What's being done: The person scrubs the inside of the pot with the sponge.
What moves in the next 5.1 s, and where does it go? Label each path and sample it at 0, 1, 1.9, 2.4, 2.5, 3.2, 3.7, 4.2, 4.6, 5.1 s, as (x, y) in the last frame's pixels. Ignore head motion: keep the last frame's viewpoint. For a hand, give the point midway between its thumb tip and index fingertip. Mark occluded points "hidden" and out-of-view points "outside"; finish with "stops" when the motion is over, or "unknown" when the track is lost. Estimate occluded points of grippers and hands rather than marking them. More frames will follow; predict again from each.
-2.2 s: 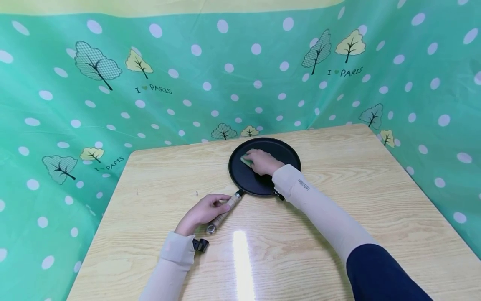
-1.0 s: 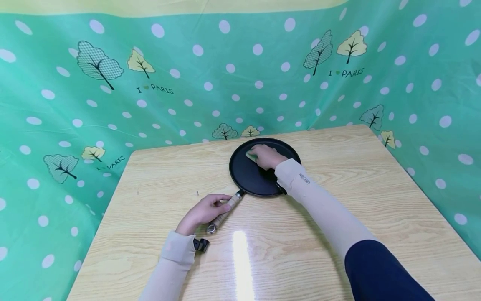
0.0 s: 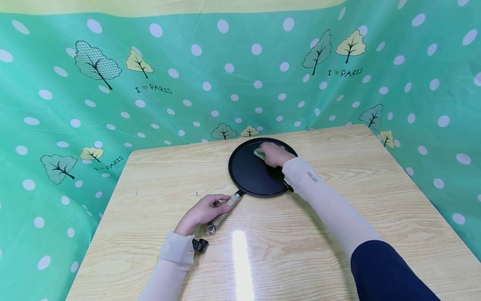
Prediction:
green sponge: (261, 154) (271, 157) (278, 162) (280, 166) (280, 166) (280, 171) (277, 175) (275, 177) (271, 179) (264, 180)
right hand: (258, 152) (267, 155) (275, 162) (277, 166) (277, 167) (276, 173) (273, 179) (270, 182) (265, 184) (258, 186)

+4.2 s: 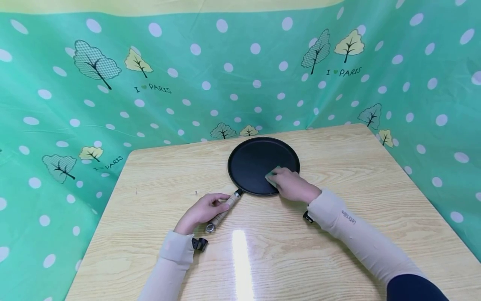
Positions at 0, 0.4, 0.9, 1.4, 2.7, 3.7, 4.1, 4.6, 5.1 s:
green sponge: (274, 176) (270, 178) (263, 179) (257, 179) (249, 176) (247, 171) (246, 167) (247, 162) (249, 159)
right hand: (269, 181) (265, 183) (257, 185) (252, 184) (243, 178) (241, 171) (240, 166) (242, 161) (245, 157)

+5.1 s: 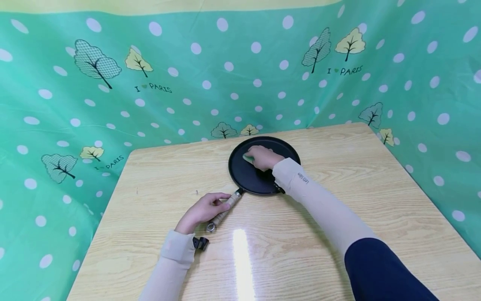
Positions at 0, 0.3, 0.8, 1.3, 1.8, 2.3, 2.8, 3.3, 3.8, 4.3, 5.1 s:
green sponge: (250, 158) (252, 156) (258, 155) (264, 154) (271, 156) (277, 159) (279, 161) (281, 164) (281, 167) (280, 170) (273, 174)
right hand: (246, 156) (248, 155) (255, 153) (262, 153) (268, 154) (273, 157) (277, 161) (278, 164) (279, 168) (276, 172) (268, 178)

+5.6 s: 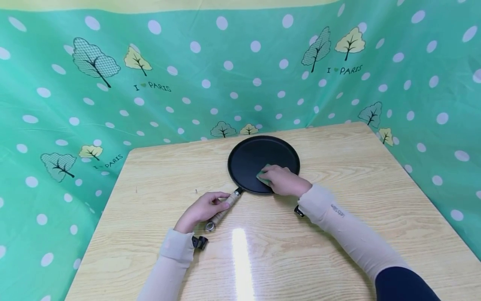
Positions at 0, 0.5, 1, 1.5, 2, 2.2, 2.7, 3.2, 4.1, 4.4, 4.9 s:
green sponge: (265, 175) (256, 176) (251, 174) (249, 172) (247, 170) (246, 170) (246, 166) (248, 162) (257, 156) (262, 156) (268, 157)
right hand: (260, 180) (251, 181) (246, 179) (242, 177) (241, 176) (240, 174) (240, 168) (244, 162) (254, 157) (259, 157) (265, 157)

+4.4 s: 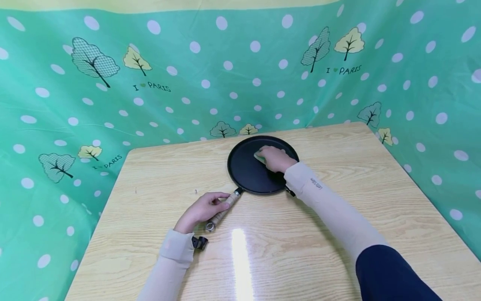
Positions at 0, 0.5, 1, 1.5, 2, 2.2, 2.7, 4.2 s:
green sponge: (262, 156) (268, 157) (271, 160) (274, 164) (272, 168) (269, 171) (263, 173) (252, 163)
right hand: (258, 157) (265, 157) (269, 160) (271, 166) (266, 171) (263, 175) (258, 176) (248, 165)

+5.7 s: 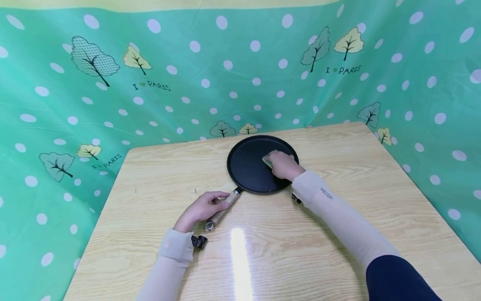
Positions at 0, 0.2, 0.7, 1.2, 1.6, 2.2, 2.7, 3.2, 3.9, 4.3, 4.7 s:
green sponge: (270, 161) (271, 162) (270, 167) (266, 170) (262, 170) (256, 167) (250, 163) (248, 161) (245, 157) stops
right hand: (267, 162) (268, 163) (266, 170) (260, 173) (255, 174) (251, 170) (245, 167) (242, 163) (240, 157) (239, 155) (240, 153)

